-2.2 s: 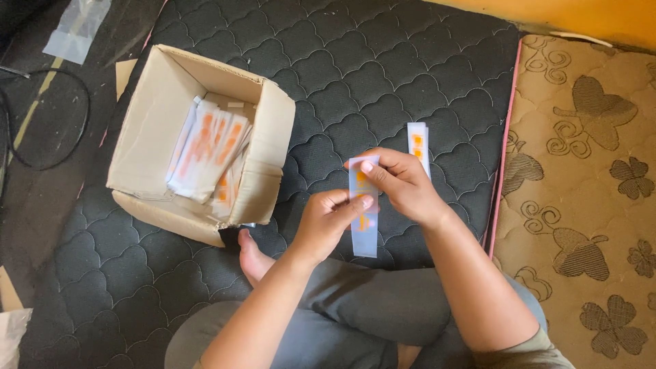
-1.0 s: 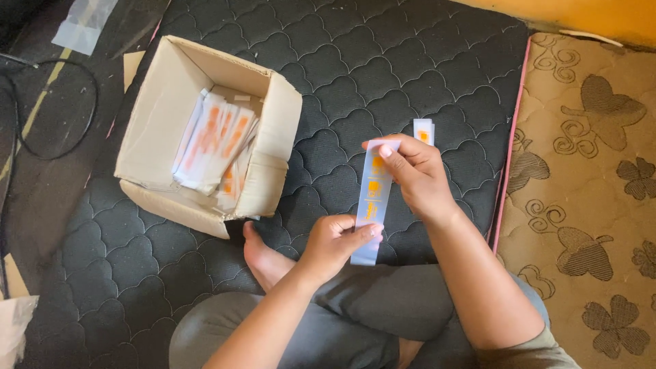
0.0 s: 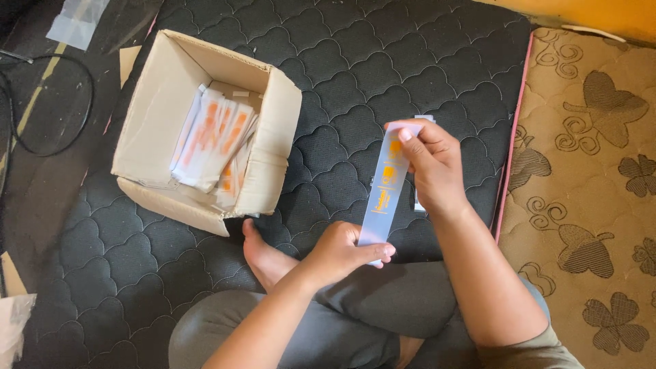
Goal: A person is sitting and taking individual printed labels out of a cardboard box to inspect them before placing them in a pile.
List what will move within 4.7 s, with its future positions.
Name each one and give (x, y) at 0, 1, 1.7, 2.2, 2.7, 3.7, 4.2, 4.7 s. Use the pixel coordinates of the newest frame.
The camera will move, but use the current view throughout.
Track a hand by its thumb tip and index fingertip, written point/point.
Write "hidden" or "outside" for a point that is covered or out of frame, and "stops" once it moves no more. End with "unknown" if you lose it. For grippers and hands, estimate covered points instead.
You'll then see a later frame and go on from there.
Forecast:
translucent label strip with orange print: (384, 196) (372, 173) (400, 201) (401, 200) (397, 192) (378, 177) (363, 168) (357, 173)
left hand: (396, 252)/(393, 258) (320, 186)/(325, 187) (356, 208)/(357, 206) (354, 205)/(355, 205) (348, 199)/(350, 204) (330, 186)/(332, 188) (317, 179)/(319, 179) (311, 189)/(324, 180)
right hand: (402, 132)/(391, 129) (421, 187)/(404, 161) (352, 208)/(347, 187) (359, 199)/(352, 184) (370, 191)/(361, 178) (405, 176)/(392, 159) (427, 167)/(413, 148) (423, 170)/(415, 153)

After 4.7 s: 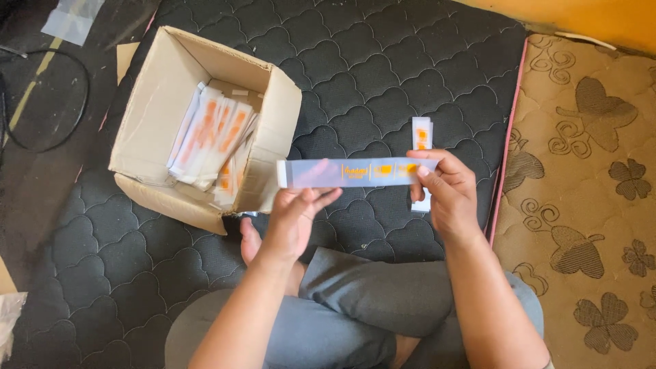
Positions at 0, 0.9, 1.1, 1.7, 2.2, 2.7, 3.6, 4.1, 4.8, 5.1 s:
translucent label strip with orange print: (357, 172) (335, 195) (337, 194) (342, 183) (357, 171) stops
left hand: (311, 188)/(324, 179) (365, 205)/(366, 191) (363, 199)/(361, 181) (336, 184)/(342, 172) (306, 174)/(316, 165) (298, 175)/(298, 159) stops
right hand: (421, 170)/(413, 154) (385, 195)/(378, 183) (389, 194)/(382, 181) (404, 183)/(399, 169) (420, 173)/(417, 160) (423, 171)/(419, 156) (417, 169)/(412, 160) stops

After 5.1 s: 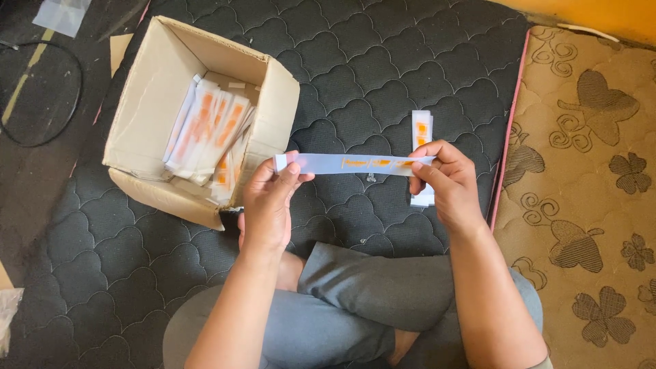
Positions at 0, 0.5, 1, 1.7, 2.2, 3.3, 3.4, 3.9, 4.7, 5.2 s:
translucent label strip with orange print: (355, 164) (353, 164) (353, 167) (358, 170) (356, 169) (402, 195) (406, 200) (403, 198) (388, 185) (377, 177)
left hand: (296, 168)/(293, 153) (295, 167)/(293, 153) (287, 170)/(291, 162) (298, 182)/(296, 168) (298, 179)/(295, 169) (336, 201)/(329, 196) (341, 204)/(333, 201) (340, 202)/(321, 185) (324, 192)/(306, 173) (314, 186)/(295, 166)
right hand: (415, 165)/(412, 157) (413, 166)/(410, 158) (422, 162)/(407, 160) (416, 160)/(427, 131) (413, 156)/(425, 138) (353, 202)/(346, 178) (350, 202)/(340, 181) (353, 195)/(342, 181) (374, 183)/(363, 169) (394, 177)/(379, 161)

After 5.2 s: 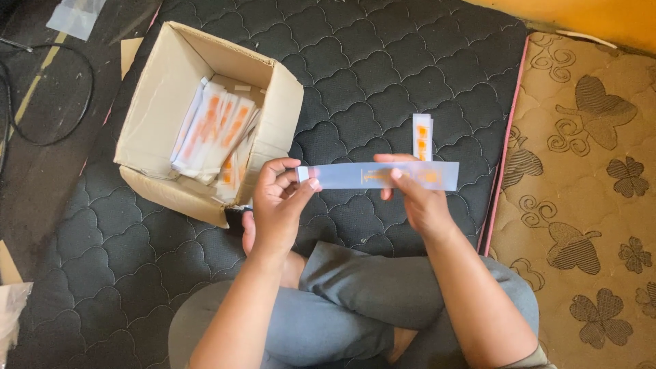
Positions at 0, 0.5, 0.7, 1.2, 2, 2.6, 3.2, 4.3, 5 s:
translucent label strip with orange print: (377, 175) (371, 167) (372, 169) (371, 169) (323, 207) (334, 197) (350, 181) (360, 169) (359, 162)
left hand: (316, 183)/(298, 163) (312, 178)/(299, 158) (313, 179)/(300, 159) (313, 179)/(300, 157) (391, 204)/(398, 213) (377, 186)/(377, 181) (341, 178)/(346, 170) (307, 163)/(308, 159) (303, 166)/(302, 158)
right hand: (393, 175)/(380, 160) (426, 164)/(408, 146) (440, 165)/(419, 147) (434, 165)/(425, 150) (387, 204)/(387, 193) (399, 192)/(399, 180) (415, 181)/(416, 170) (425, 169)/(424, 157) (409, 168)/(413, 160)

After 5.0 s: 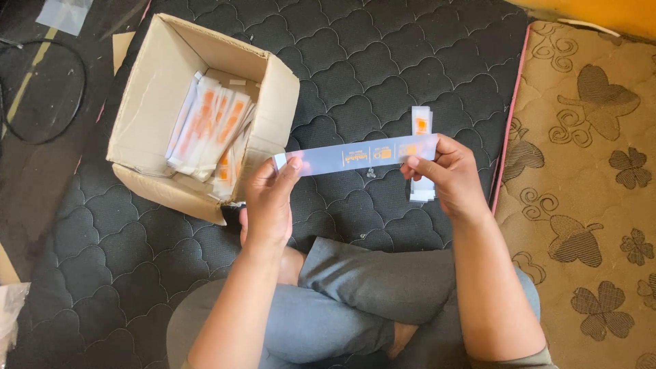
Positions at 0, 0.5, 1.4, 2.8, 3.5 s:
translucent label strip with orange print: (357, 156) (382, 164) (370, 170) (365, 168) (376, 188)
left hand: (300, 160)/(299, 152) (350, 205)/(349, 190) (365, 220)/(368, 217) (364, 218)/(365, 218) (367, 231)/(362, 236)
right hand: (408, 160)/(412, 152) (421, 132)/(424, 132) (372, 198)/(366, 173) (370, 182)/(370, 157) (387, 159)/(395, 154)

